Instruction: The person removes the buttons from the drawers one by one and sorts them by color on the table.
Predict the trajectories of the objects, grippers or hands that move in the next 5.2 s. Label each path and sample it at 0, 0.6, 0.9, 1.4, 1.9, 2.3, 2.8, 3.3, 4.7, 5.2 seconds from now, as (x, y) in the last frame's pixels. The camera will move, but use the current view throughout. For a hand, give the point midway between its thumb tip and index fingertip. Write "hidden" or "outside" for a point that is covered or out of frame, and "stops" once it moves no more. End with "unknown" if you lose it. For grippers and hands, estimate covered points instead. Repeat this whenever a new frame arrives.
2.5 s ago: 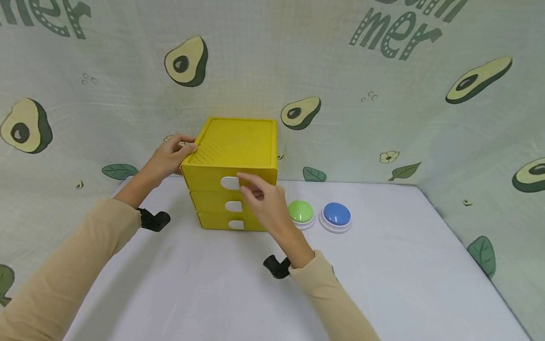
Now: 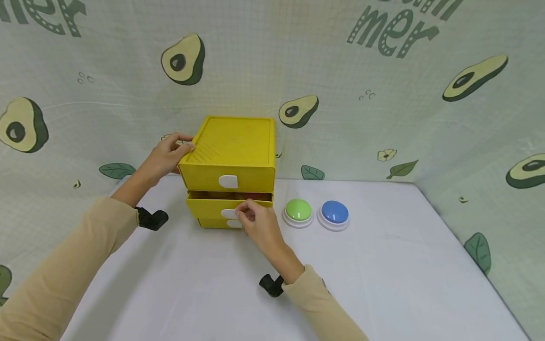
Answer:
yellow drawer with white handle: (229, 206) (228, 211) (228, 214) (226, 220) (225, 224) (224, 227) (224, 230) (224, 234) stops
pink button with white base: hidden (251, 208) (251, 208) (251, 208) (251, 208) (251, 208) (251, 208) (251, 208) (246, 229) (247, 232)
right hand: (235, 215) (233, 224) (233, 229) (231, 241) (230, 247) (231, 252) (231, 257) (230, 265) (239, 236) (237, 235)

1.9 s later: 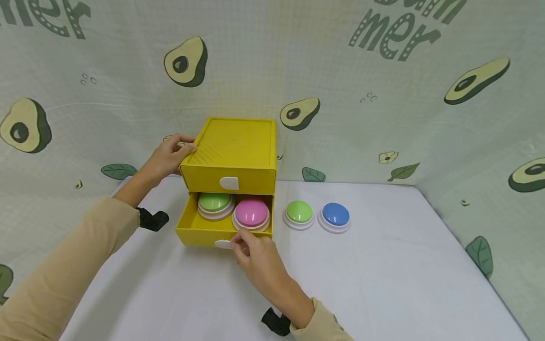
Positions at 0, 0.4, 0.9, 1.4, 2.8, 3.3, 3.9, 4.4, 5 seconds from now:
pink button with white base: (251, 214) (251, 214) (251, 214) (251, 214) (247, 230) (248, 233) (248, 231) (247, 225) (261, 210)
right hand: (231, 249) (231, 254) (232, 259) (230, 266) (240, 238) (238, 237) (238, 237) (238, 229) (252, 215)

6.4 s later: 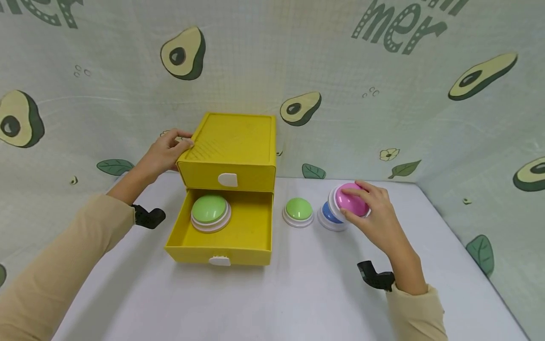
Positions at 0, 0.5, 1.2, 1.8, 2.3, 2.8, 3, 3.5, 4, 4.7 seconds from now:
pink button with white base: (350, 203) (365, 205) (370, 216) stops
right hand: (349, 204) (367, 204) (371, 213) (369, 214) (368, 214) (369, 214) (369, 214) (365, 206) (337, 206) (267, 224)

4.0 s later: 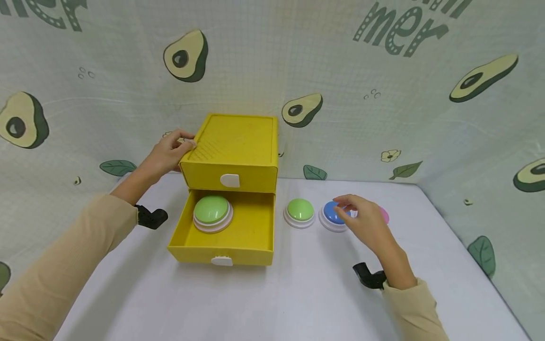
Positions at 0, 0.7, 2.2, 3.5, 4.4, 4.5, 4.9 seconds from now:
right hand: (339, 207) (269, 225) (202, 223) (198, 220) (198, 223) (197, 221) (202, 215)

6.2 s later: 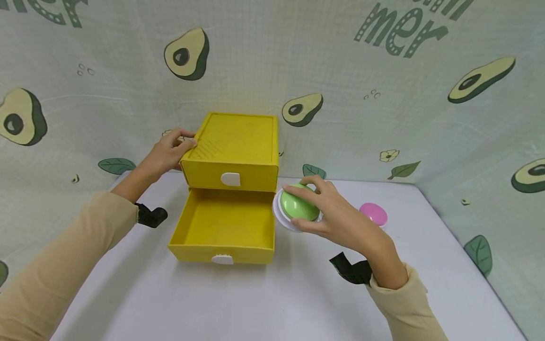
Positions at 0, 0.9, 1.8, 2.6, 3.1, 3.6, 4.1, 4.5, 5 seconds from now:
green button with white base: (297, 207) (308, 232) (299, 242) stops
right hand: (290, 207) (302, 233) (294, 243) (296, 244) (293, 238) (286, 236) (243, 272) (228, 274) (229, 266)

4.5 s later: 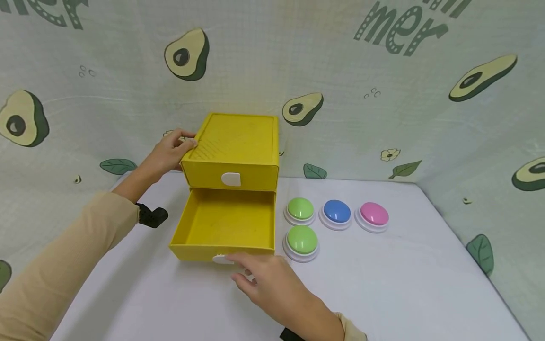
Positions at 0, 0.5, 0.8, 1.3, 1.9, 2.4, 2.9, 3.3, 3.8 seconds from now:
yellow drawer with white handle: (226, 228) (225, 228) (226, 227) (226, 225) (227, 219) (229, 214) (230, 209) (232, 205) (232, 202)
right hand: (228, 273) (229, 266) (228, 264) (227, 258) (228, 243) (231, 231) (233, 221) (236, 211) (236, 205)

